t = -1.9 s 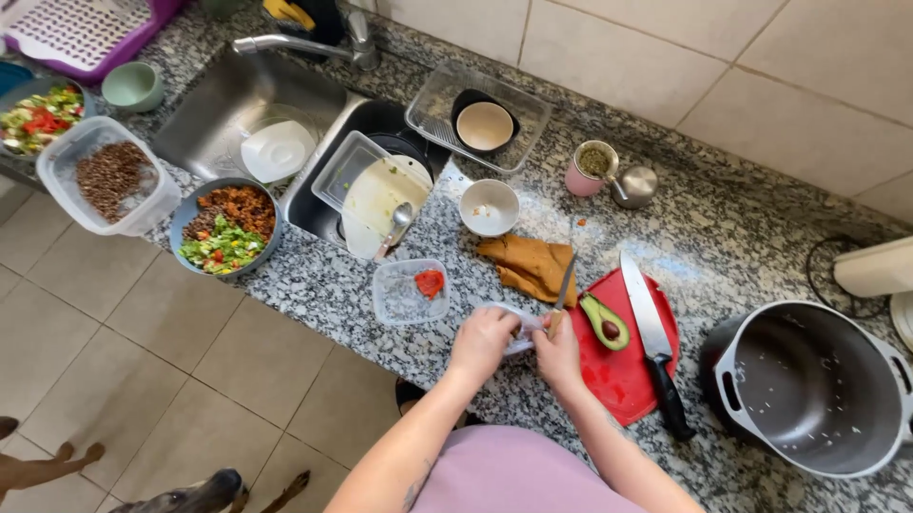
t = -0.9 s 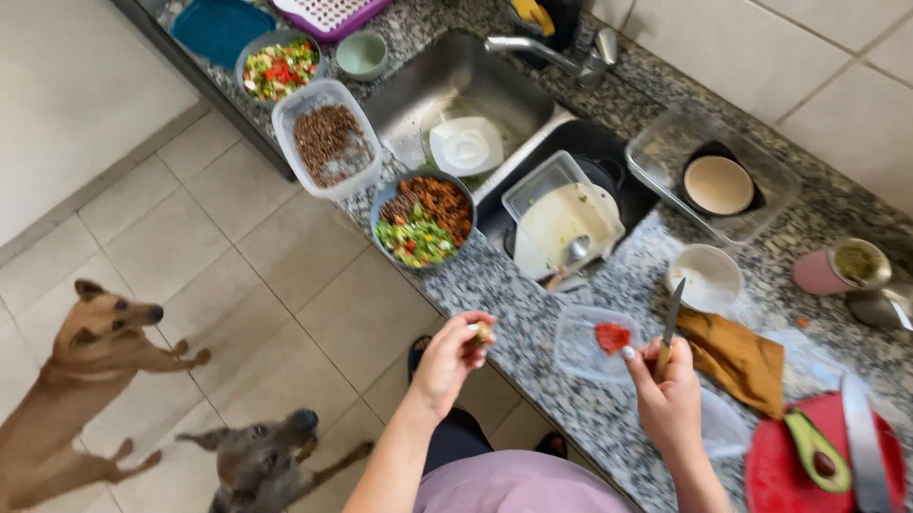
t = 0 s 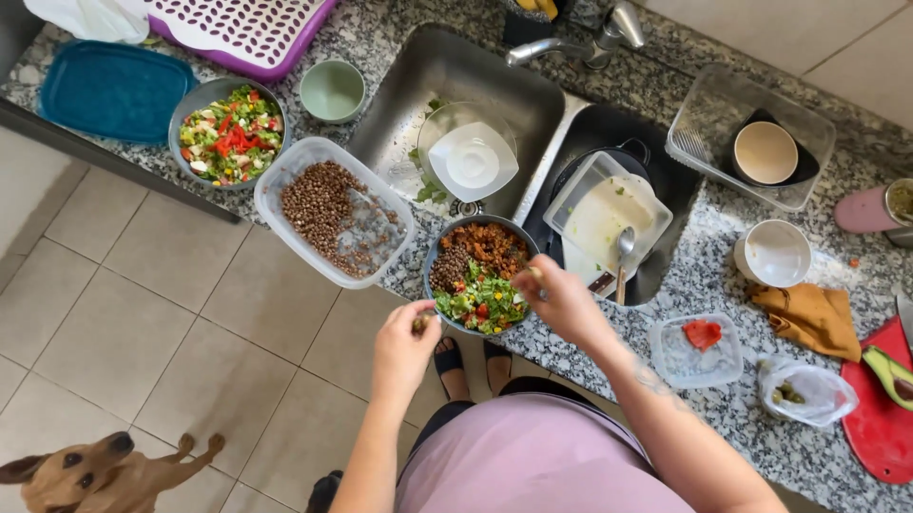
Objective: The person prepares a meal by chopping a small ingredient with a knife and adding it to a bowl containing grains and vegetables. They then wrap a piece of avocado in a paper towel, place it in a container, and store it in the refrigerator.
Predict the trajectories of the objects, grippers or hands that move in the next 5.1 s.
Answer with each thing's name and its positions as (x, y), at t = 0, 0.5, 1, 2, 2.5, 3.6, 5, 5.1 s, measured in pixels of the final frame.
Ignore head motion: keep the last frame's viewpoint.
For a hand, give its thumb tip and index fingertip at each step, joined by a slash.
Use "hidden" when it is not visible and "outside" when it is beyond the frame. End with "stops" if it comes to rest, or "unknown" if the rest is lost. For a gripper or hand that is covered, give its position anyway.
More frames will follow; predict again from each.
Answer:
small wooden-handled knife: (536, 276) (514, 268) (458, 238) (515, 217) (535, 233) (586, 244) (536, 270) (551, 276)
green olive: (421, 323) hidden hidden hidden hidden (438, 299) (499, 292) (507, 292)
left hand: (439, 322)/(437, 307) (442, 304)/(444, 295) (443, 272)/(444, 262) (470, 295)/(472, 282) (434, 307)/(437, 299) (433, 298)/(436, 287) (498, 293)/(497, 286) (507, 291)/(503, 288)
right hand: (521, 293)/(527, 288) (507, 276)/(510, 277) (460, 240)/(468, 245) (517, 223)/(523, 226) (528, 247)/(538, 248) (597, 255)/(580, 259) (515, 308)/(530, 303) (528, 303)/(532, 280)

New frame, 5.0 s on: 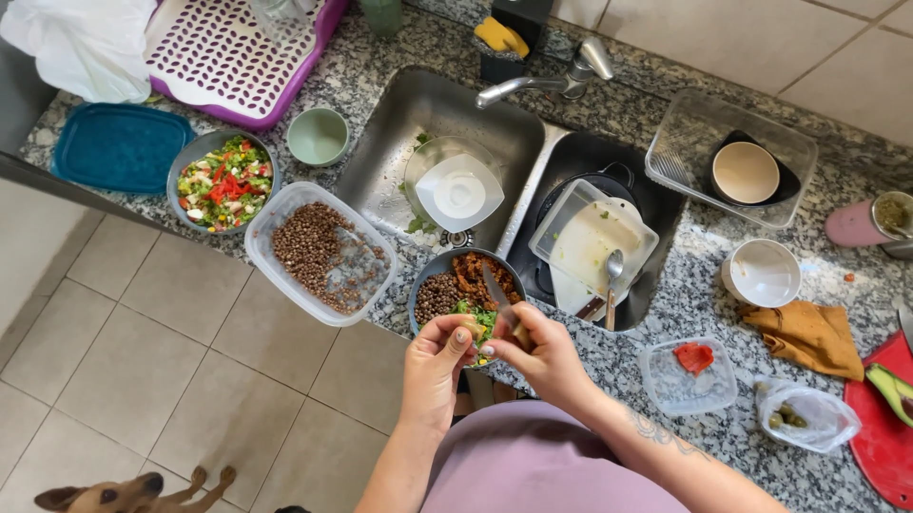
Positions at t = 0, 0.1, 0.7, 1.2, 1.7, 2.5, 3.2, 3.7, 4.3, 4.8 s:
small wooden-handled knife: (504, 306) (515, 313) (633, 248) (575, 252) (492, 311) (483, 315) (468, 313) (422, 305) (435, 310) (455, 336)
green olive: (469, 329) (476, 330) (462, 305) (442, 313) (481, 327) (489, 331) (481, 322) (430, 311) (421, 334) (445, 336)
left hand: (467, 331)/(469, 323) (474, 329)/(474, 325) (458, 309)/(459, 304) (437, 316)/(439, 299) (477, 332)/(474, 314) (484, 337)/(477, 324) (474, 324)/(471, 322) (425, 314)/(425, 306) (414, 333)/(417, 328) (444, 338)/(446, 334)
right hand: (484, 345)/(499, 339) (494, 341)/(497, 319) (621, 259)/(647, 286) (579, 273)/(584, 277) (494, 341)/(515, 340) (497, 335)/(520, 349) (483, 327)/(506, 351) (433, 322)/(463, 335) (430, 336)/(430, 357) (464, 330)/(458, 371)

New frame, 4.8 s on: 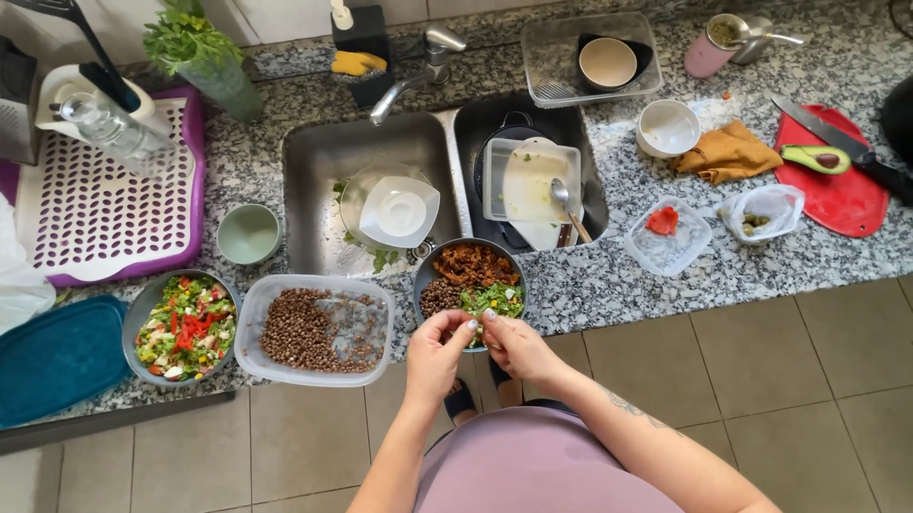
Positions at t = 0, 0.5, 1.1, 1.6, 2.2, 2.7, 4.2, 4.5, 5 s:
small wooden-handled knife: (482, 316) (477, 304) (511, 326) (482, 298) (485, 307) (482, 299) (474, 291) stops
right hand: (487, 306)/(503, 343) (488, 303)/(499, 341) (511, 287)/(503, 336) (486, 315)/(498, 335) (492, 330)/(503, 325) (491, 325)/(505, 322) (482, 312)/(496, 324) (487, 298)/(490, 332) (491, 298)/(493, 330)

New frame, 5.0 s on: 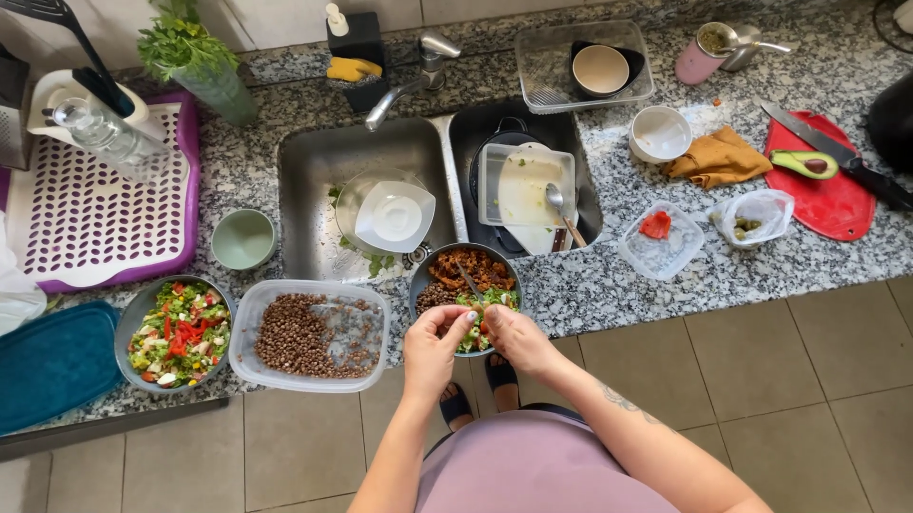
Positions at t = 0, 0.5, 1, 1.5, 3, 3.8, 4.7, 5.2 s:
small wooden-handled knife: (475, 291) (468, 296) (494, 323) (477, 306) (469, 309) (479, 295) (499, 286) hidden
right hand: (488, 301)/(490, 333) (482, 305)/(486, 338) (493, 296)/(502, 336) (483, 327)/(494, 328) (483, 324)/(501, 324) (491, 309)/(498, 338) (506, 292)/(486, 306) (489, 327)/(499, 319)

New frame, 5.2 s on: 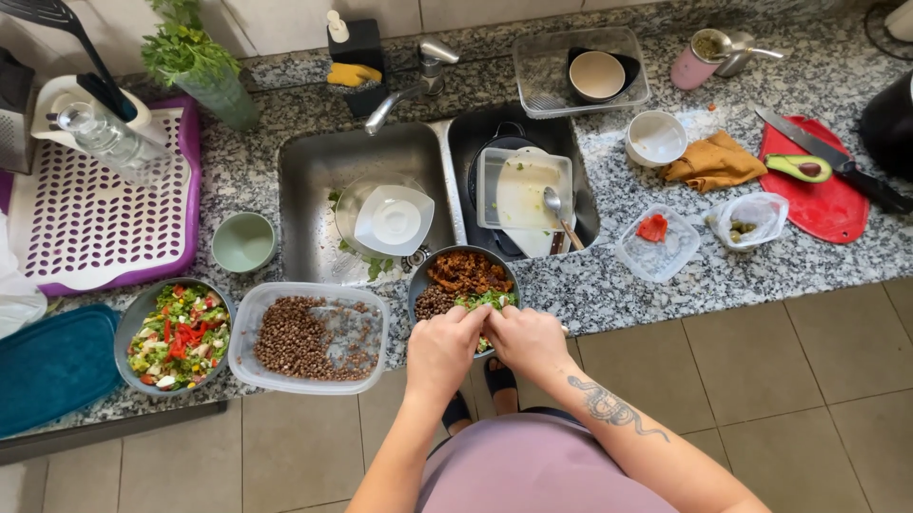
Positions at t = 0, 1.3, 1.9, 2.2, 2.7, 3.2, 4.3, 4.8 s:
small wooden-handled knife: hidden (480, 299) (479, 300) (478, 302) (476, 300) (471, 299) (506, 327) (508, 298)
green olive: hidden (464, 314) (475, 320) (479, 318) (479, 320) (477, 314) (448, 318) (488, 328)
left hand: (478, 325)/(486, 311) (460, 313)/(467, 306) (472, 318)/(469, 314) (474, 316)/(474, 318) (474, 315)/(478, 319) (474, 312)/(470, 316) (457, 310)/(449, 309) (486, 328)/(489, 319)
right hand: (487, 328)/(497, 321) (492, 301)/(487, 335) (483, 321)/(494, 323) (480, 324)/(496, 319) (483, 320)/(497, 320) (477, 319)/(489, 321) (499, 298)/(509, 338) (486, 326)/(486, 315)

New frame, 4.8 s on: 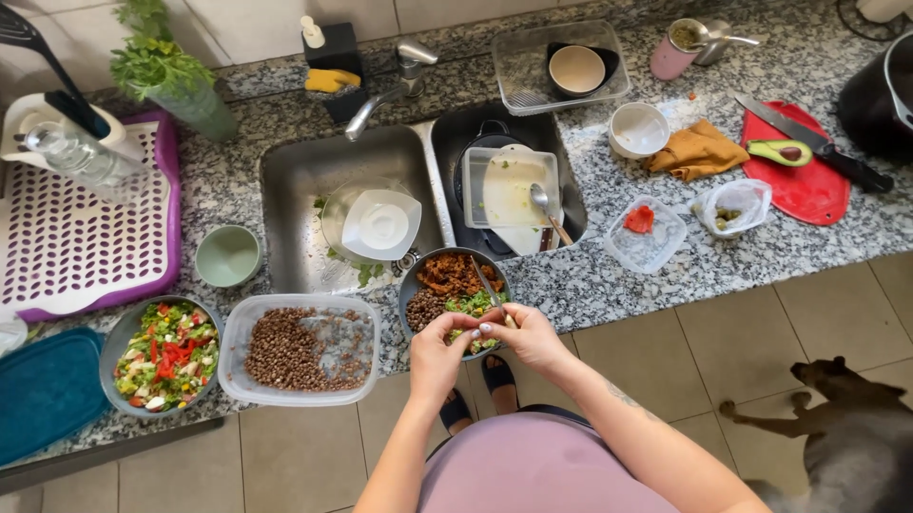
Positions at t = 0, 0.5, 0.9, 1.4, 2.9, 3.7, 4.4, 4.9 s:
small wooden-handled knife: (496, 299) (567, 262) (519, 290) (465, 310) (470, 300) (470, 298) (462, 303) (457, 304)
left hand: (477, 331)/(479, 322) (483, 317)/(481, 317) (480, 320)/(477, 319) (472, 331)/(465, 331) (468, 323)/(467, 311) (469, 320)/(465, 313) stops
right hand: (476, 329)/(476, 318) (553, 282)/(570, 280) (520, 306)/(523, 313) (476, 320)/(482, 337) (476, 327)/(488, 317) (476, 316)/(499, 325) (472, 333)/(487, 331) (469, 320)/(480, 340)

